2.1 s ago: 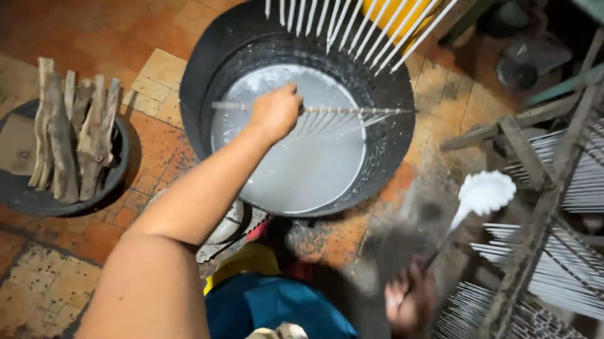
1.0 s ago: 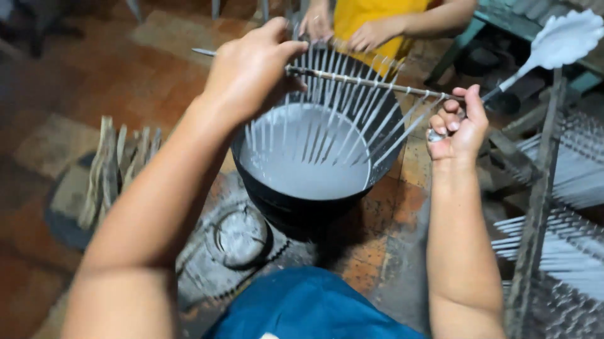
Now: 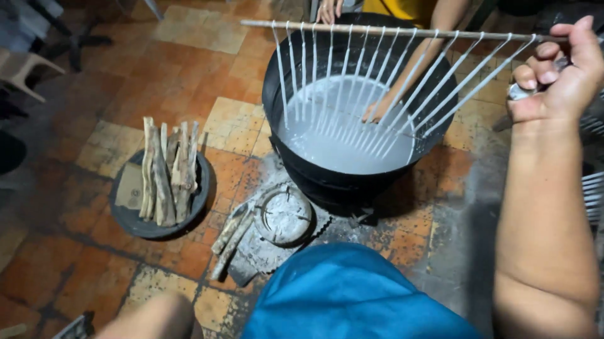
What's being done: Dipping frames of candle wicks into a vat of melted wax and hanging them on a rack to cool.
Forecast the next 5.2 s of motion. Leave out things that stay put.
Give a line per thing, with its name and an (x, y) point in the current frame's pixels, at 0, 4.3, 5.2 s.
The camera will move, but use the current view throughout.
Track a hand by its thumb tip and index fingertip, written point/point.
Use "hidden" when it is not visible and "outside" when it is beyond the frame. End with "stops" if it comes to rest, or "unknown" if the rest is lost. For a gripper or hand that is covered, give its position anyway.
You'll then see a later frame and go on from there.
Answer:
wooden rod with hanging candle wicks: (406, 34) outside (373, 48)
wax-coated long-handled ladle: (566, 64) (398, 100) (547, 156)
left hand: outside (246, 4)/outside (342, 49)/(336, 51)
right hand: (590, 19)/(560, 35) (440, 119)/(437, 113) (527, 221)/(529, 209)

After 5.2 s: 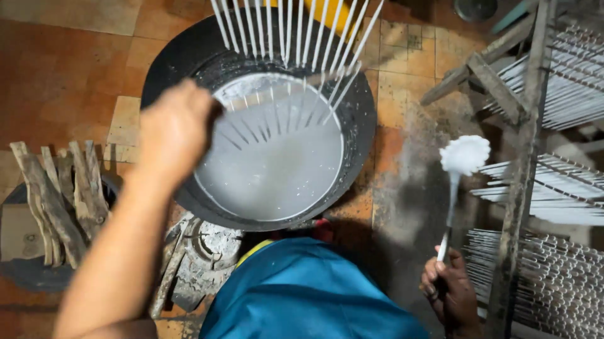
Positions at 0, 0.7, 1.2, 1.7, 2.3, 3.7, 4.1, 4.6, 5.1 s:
wooden rod with hanging candle wicks: (255, 99) (267, 145) (269, 146) (255, 139) (230, 127) (226, 127) (232, 129) (222, 145) (224, 133)
wax-coated long-handled ladle: (454, 193) (372, 174) (378, 167) (419, 131) (356, 22) (328, 10) (328, 17) (338, 30) (348, 40)
left hand: (211, 107)/(206, 107) (248, 146)/(253, 149) (255, 149)/(256, 150) (243, 144)/(243, 143) (205, 122)/(202, 121) (165, 144)/(162, 135) (182, 157)/(177, 119) (121, 201)/(121, 193) (173, 177)/(169, 167)
right hand: (438, 266)/(439, 250) (379, 240)/(378, 228) (370, 232)/(373, 217) (385, 198)/(389, 179) (347, 138)/(343, 128) (360, 119)/(364, 108) (358, 121)/(364, 109) (363, 123)/(367, 116) (361, 114)/(364, 106)

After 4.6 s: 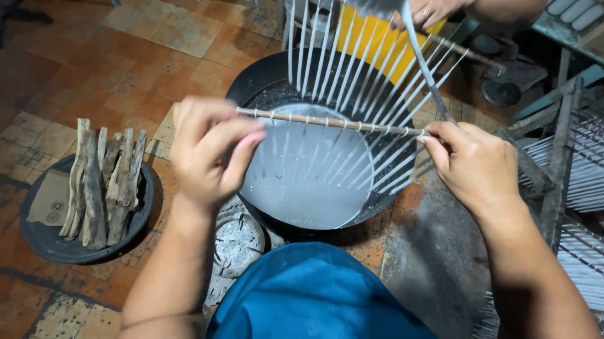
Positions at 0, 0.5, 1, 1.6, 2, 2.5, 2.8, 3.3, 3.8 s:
wooden rod with hanging candle wicks: (321, 121) (323, 114) (330, 152) (312, 171) (306, 173) (306, 142) (317, 125) (311, 105) (314, 76)
wax-coated long-handled ladle: (422, 61) (430, 69) (368, 99) (397, 140) (411, 160) (456, 175) (490, 187) (430, 170) (375, 167)
left hand: (261, 131)/(259, 127) (288, 131)/(295, 118) (316, 152)/(315, 149) (302, 168)/(299, 172) (301, 171)/(298, 174) (300, 141)/(301, 143) (305, 126)/(304, 127) (301, 105)/(298, 103) (283, 70)/(280, 71)
right hand: (426, 137)/(431, 133) (428, 128)/(431, 122) (378, 161)/(379, 157) (396, 196)/(399, 181) (404, 212)/(408, 200) (442, 233)/(438, 228) (481, 248)/(507, 227) (467, 207)/(458, 201) (390, 165)/(395, 174)

